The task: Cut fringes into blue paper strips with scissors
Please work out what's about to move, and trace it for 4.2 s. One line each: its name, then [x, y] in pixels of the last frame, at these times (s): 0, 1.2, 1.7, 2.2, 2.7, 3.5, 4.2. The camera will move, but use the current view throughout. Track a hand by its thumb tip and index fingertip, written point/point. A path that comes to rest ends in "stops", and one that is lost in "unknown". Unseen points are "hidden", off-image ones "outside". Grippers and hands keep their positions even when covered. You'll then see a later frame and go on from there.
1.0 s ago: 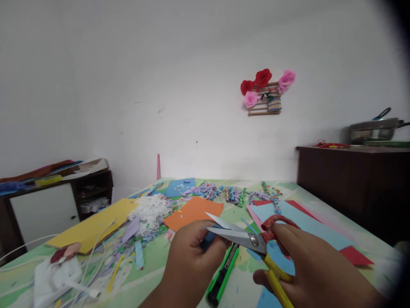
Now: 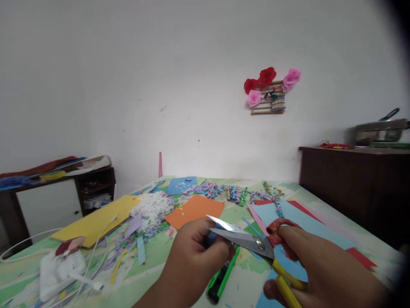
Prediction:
scissors with red and yellow handles: [262, 246] [287, 207] [266, 224] [260, 234] [260, 240] [260, 253] [260, 254]
fringed blue paper strip: [211, 238] [231, 227] [210, 198] [221, 200] [231, 211] [236, 228] [234, 225]
left hand: [224, 241]/[231, 254] [231, 219]/[232, 213] [216, 199]/[216, 204] [222, 209]/[222, 215] [228, 230]/[229, 239] [225, 236]/[230, 249] [226, 240]/[231, 258]
right hand: [270, 279]/[269, 246] [285, 230]/[275, 233] [268, 245]/[263, 231] [267, 263]/[258, 241] [275, 281]/[259, 242] [278, 299]/[255, 249] [273, 298]/[254, 250]

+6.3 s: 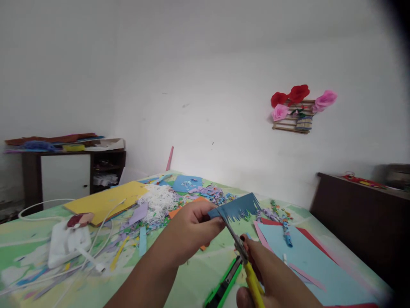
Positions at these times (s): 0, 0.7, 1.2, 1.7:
scissors with red and yellow handles: [242, 251] [245, 260] stops
fringed blue paper strip: [235, 209] [240, 216] stops
left hand: [225, 221]/[219, 231] [228, 232]/[222, 256] [230, 237]/[222, 257] [231, 239]/[224, 253]
right hand: [234, 292]/[233, 255] [244, 303]/[235, 255] unknown

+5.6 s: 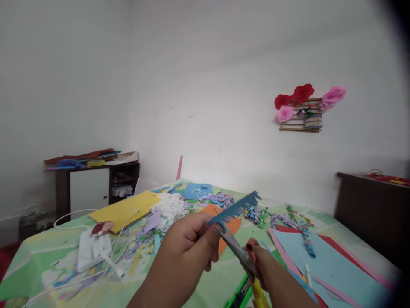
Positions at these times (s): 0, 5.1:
fringed blue paper strip: [234, 210] [239, 225]
left hand: [222, 226]/[220, 249] [213, 247]/[203, 263]

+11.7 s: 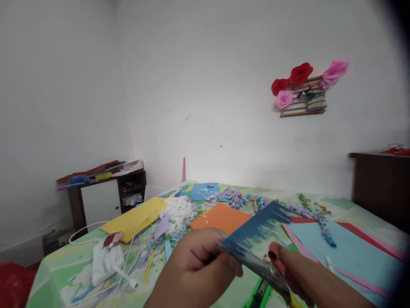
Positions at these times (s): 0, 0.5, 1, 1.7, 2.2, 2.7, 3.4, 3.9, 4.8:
scissors with red and yellow handles: hidden [310, 224] [357, 239] [354, 233] [345, 233] [349, 235] [325, 223] [313, 239] [295, 261]
fringed blue paper strip: [255, 228] [251, 213] [301, 241] [296, 244] [288, 236] [286, 231] [279, 224] [254, 209] [262, 220]
left hand: [240, 251]/[238, 271] [250, 232]/[255, 249] [298, 283]/[303, 301] [267, 276]/[280, 297] [267, 274]/[275, 296] [261, 264]/[268, 290] [253, 250]/[259, 240] [253, 229]/[256, 241] [252, 243]/[254, 253]

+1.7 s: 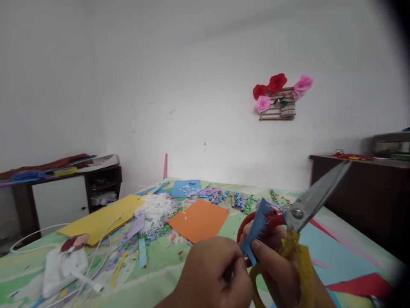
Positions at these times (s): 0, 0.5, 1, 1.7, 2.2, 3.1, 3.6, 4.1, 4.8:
scissors with red and yellow handles: [297, 216] [291, 218] [296, 219] [280, 211] [271, 225] [257, 246] [252, 252] [251, 253] [250, 254]
fringed blue paper strip: [256, 230] [251, 224] [250, 220] [246, 214] [226, 201] [230, 211] [231, 213] [225, 214] [228, 217]
left hand: [230, 259]/[239, 276] [231, 258]/[236, 276] [226, 250]/[230, 271] [222, 239]/[228, 230] [223, 220]/[225, 231] [220, 232]/[221, 240] [215, 238]/[211, 249] [212, 240]/[209, 252] [212, 241]/[211, 250]
right hand: [252, 240]/[249, 248] [238, 243]/[252, 236] [250, 229]/[250, 228] [244, 231]/[258, 231] unknown

